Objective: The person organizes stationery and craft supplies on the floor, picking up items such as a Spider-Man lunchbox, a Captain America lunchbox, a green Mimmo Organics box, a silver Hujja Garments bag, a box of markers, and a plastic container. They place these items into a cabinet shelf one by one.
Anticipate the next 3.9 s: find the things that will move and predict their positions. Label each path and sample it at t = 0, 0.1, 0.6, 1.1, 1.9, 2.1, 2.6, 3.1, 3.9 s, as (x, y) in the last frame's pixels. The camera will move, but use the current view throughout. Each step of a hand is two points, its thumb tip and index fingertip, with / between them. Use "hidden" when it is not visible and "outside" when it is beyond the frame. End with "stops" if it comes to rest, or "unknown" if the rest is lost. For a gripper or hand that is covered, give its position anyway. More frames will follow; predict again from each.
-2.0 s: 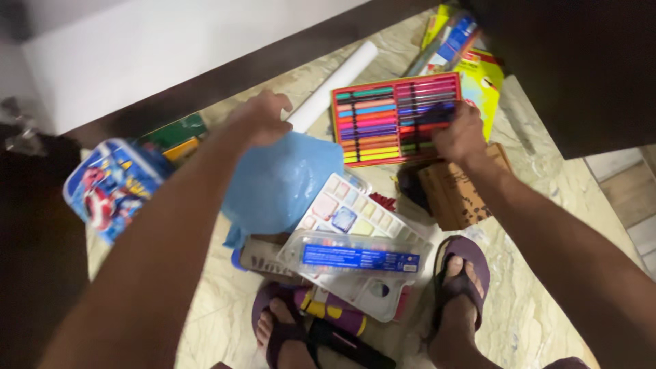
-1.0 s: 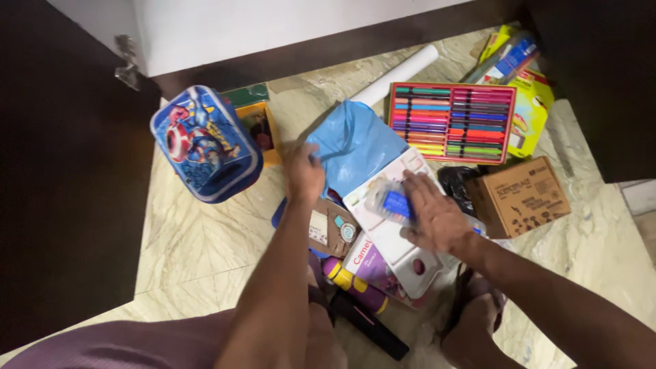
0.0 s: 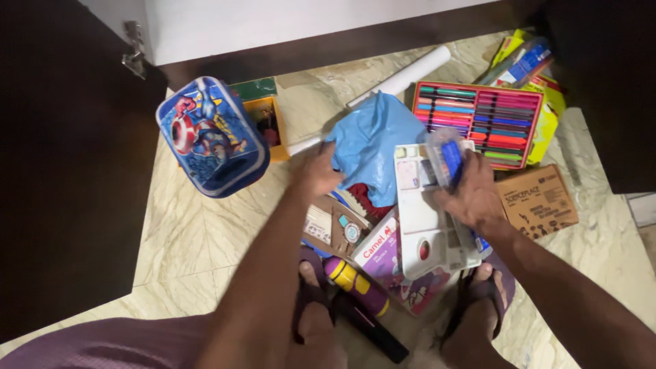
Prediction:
clear crayon case with blue label: (458, 190) (451, 189) (434, 181) (386, 135) (330, 120) (326, 111) (327, 108) (326, 110) (316, 109)
red tray of colored markers: (478, 124) (478, 124) (478, 124) (478, 124) (478, 124) (478, 124) (474, 108) (468, 113) (510, 105)
blue plastic bag: (375, 146) (375, 144) (366, 134) stops
left hand: (341, 174)/(331, 140) (330, 166)/(329, 143) (244, 128)/(254, 111) (289, 147)/(293, 136) (271, 94)/(279, 94) (272, 88)/(280, 87) (270, 89)/(281, 88) (271, 92)/(282, 88) (264, 96)/(272, 91)
right hand: (433, 195)/(471, 150) (428, 199)/(462, 149) (428, 189)/(443, 142) (387, 163)/(397, 103) (392, 153)/(404, 110) (420, 145)/(439, 122) (494, 142)/(521, 132) (513, 128)/(516, 129) (565, 130)/(557, 123)

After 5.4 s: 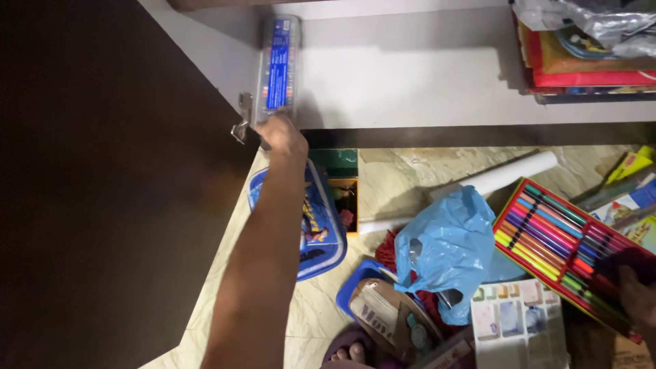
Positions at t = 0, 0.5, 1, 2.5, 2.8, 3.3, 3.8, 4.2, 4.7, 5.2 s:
clear crayon case with blue label: (278, 70) (290, 71) (277, 66) (352, 62) (355, 56) (332, 42) (323, 40) (325, 42) (323, 43) (336, 48)
left hand: (283, 106)/(265, 111) (330, 127)/(323, 106) (311, 114)/(270, 87) (306, 80)/(327, 42) (352, 72)/(365, 51) (325, 65)/(329, 41) (309, 62)/(302, 52) (312, 72)/(295, 41) (320, 66)/(290, 32) (330, 90)/(326, 53)

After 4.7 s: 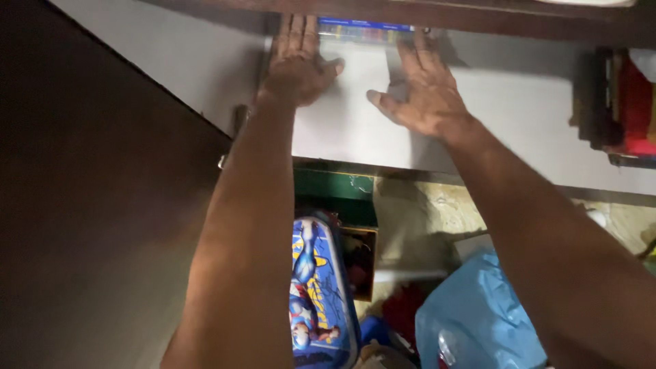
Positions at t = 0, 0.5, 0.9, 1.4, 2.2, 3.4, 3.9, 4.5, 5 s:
clear crayon case with blue label: (354, 28) (383, 49) hidden hidden hidden hidden hidden hidden hidden
red tray of colored markers: (614, 334) (614, 334) (614, 334) (614, 334) (614, 334) (614, 334) (614, 334) (644, 350) outside
blue plastic bag: (480, 316) (480, 316) (465, 338) outside (464, 360) (567, 289) (582, 312) stops
left hand: (344, 59)/(308, 3) (362, 106)/(364, 52) (375, 264)/(396, 236) outside/(406, 365) (334, 318)/(349, 300) (350, 318)/(355, 305) (348, 324)/(351, 312) (355, 290)/(371, 282) (363, 299)/(381, 284)
right hand: (373, 101)/(404, 38) (426, 303)/(410, 282) (502, 356)/(473, 348) outside (508, 338)/(502, 338) (531, 349)/(534, 324) outside (605, 360)/(646, 332) (639, 333)/(633, 329)

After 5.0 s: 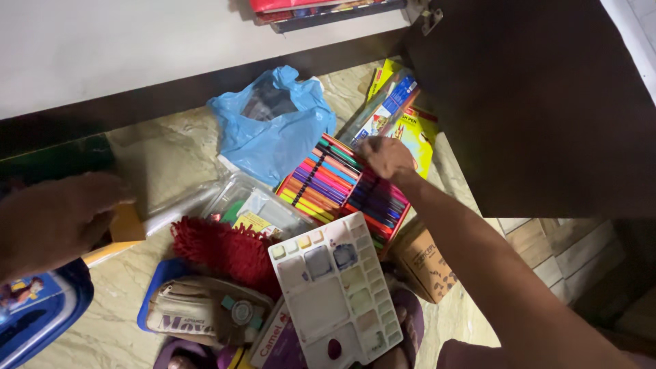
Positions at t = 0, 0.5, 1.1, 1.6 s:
clear pen case with rubber band: (383, 108) (393, 99) (389, 45) (97, 121)
left hand: (109, 215)/(130, 196) (122, 219)/(139, 192) (161, 182)/(170, 151) (17, 94)/(23, 84)
right hand: (363, 143)/(367, 144) (358, 125)/(404, 117) (380, 104)/(396, 94) (201, 131)/(192, 90)

